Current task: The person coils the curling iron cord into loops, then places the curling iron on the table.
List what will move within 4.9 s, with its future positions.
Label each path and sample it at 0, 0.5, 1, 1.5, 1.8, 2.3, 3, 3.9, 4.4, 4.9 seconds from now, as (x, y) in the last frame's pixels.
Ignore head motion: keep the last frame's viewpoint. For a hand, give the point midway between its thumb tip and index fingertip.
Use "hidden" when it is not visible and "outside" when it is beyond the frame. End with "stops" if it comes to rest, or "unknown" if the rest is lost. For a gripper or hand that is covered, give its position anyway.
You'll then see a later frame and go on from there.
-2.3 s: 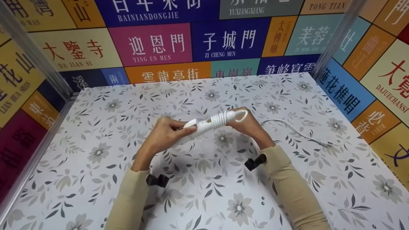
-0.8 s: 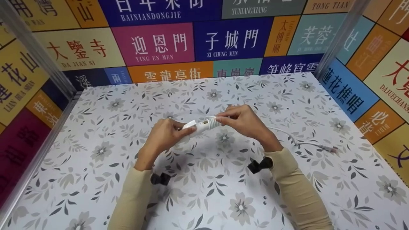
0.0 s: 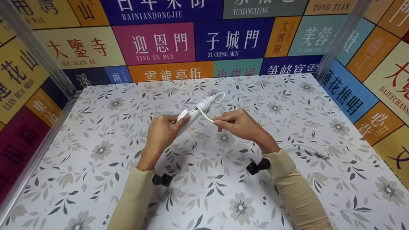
white curling iron with cord: (190, 116) (189, 112) (196, 118) (204, 133) (207, 139) (209, 143) (205, 134) (193, 115) (190, 108) (202, 122)
left hand: (191, 116) (188, 109) (196, 115) (204, 130) (207, 135) (210, 140) (207, 132) (194, 114) (190, 106) (203, 120)
right hand: (217, 119) (219, 124) (222, 126) (230, 126) (225, 125) (224, 126) (219, 123) (216, 121) (221, 116) (228, 113)

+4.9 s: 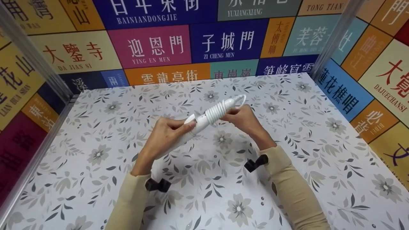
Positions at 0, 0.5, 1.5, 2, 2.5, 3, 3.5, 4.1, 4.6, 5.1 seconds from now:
white curling iron with cord: (199, 123) (205, 142) (202, 138) (198, 127) (193, 122) (192, 121) (195, 121) (201, 133) (205, 149) (205, 150)
left hand: (199, 122) (206, 140) (202, 136) (198, 127) (194, 122) (194, 120) (197, 120) (203, 131) (205, 147) (205, 150)
right hand: (225, 115) (220, 121) (216, 126) (214, 122) (215, 126) (214, 132) (217, 130) (222, 128) (219, 136) (219, 136)

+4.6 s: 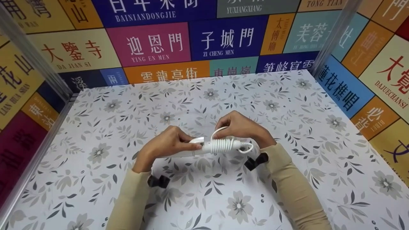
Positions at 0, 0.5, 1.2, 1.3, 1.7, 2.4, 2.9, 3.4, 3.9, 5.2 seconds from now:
white curling iron with cord: (204, 147) (205, 148) (202, 136) (201, 134) (198, 131) (194, 120) (194, 119) (201, 129) (205, 143) (200, 135)
left hand: (205, 145) (205, 148) (202, 135) (202, 132) (199, 129) (195, 118) (196, 118) (203, 126) (206, 140) (201, 134)
right hand: (218, 133) (219, 133) (216, 127) (215, 125) (214, 124) (211, 125) (214, 131) (220, 129) (221, 132) (212, 124)

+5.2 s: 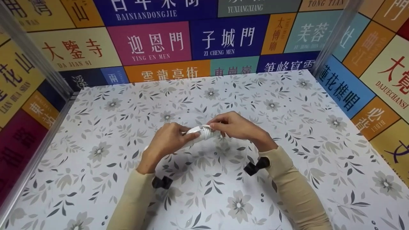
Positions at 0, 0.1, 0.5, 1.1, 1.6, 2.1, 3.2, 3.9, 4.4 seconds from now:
left hand: (201, 133) (201, 132) (199, 129) (196, 128) (196, 128) (197, 130) (201, 127) (203, 123) unknown
right hand: (213, 123) (212, 123) (209, 124) (205, 130) (204, 129) (205, 126) (215, 124) (218, 122) unknown

